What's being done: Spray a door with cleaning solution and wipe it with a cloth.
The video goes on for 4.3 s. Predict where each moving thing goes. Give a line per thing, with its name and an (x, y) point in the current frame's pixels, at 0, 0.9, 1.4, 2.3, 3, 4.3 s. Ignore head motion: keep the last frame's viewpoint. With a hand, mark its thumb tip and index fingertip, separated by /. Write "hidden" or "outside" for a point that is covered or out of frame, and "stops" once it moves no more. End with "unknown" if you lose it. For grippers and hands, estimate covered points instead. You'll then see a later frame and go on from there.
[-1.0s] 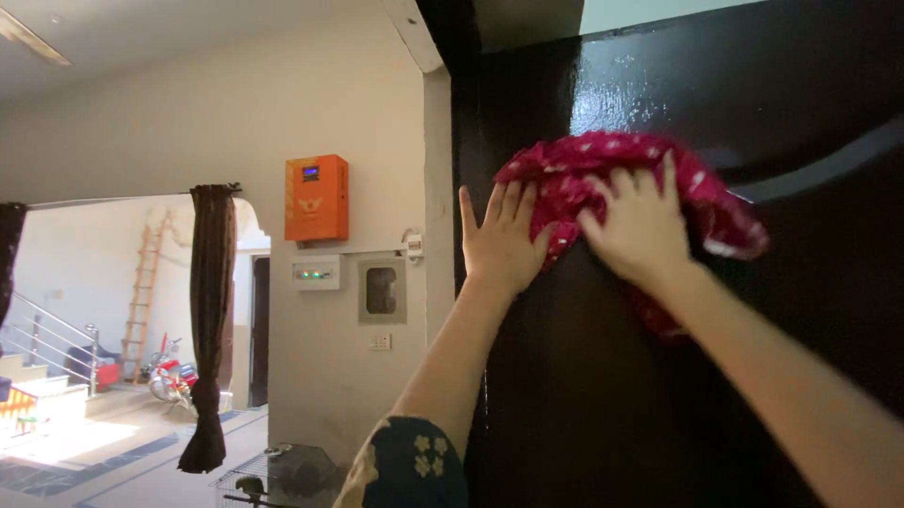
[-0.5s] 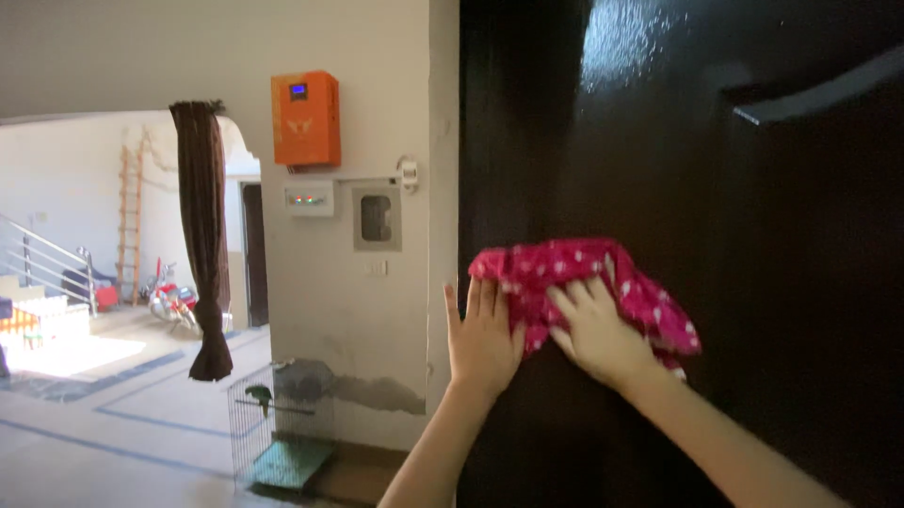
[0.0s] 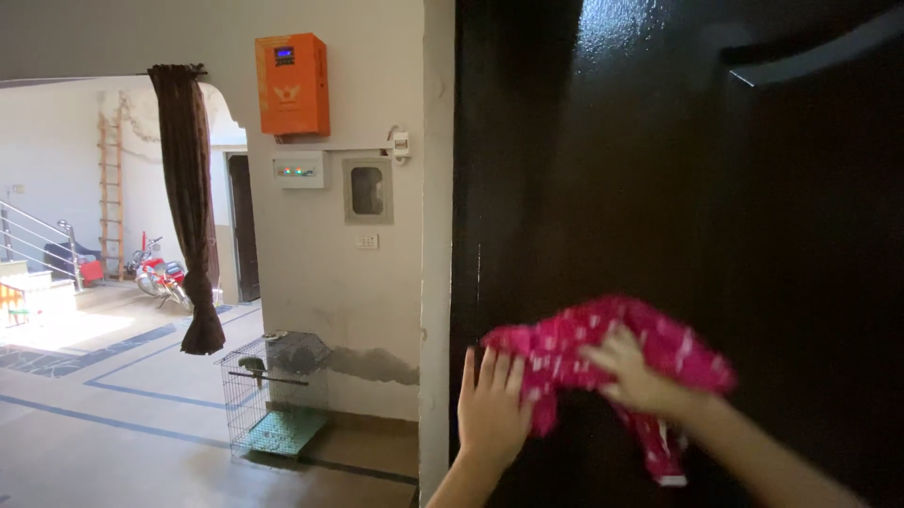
pink patterned cloth: (610, 360) (607, 488) (758, 415) (745, 493) outside outside
left hand: (536, 387)/(515, 352) (575, 497)/(557, 446) (687, 443)/(685, 397) (663, 441)/(674, 341) (693, 454)/(662, 348) (678, 457)/(668, 355)
right hand: (603, 394)/(577, 351) outside/(612, 484) (828, 382)/(811, 368) (725, 500)/(692, 452) outside/(730, 496) outside/(702, 496)

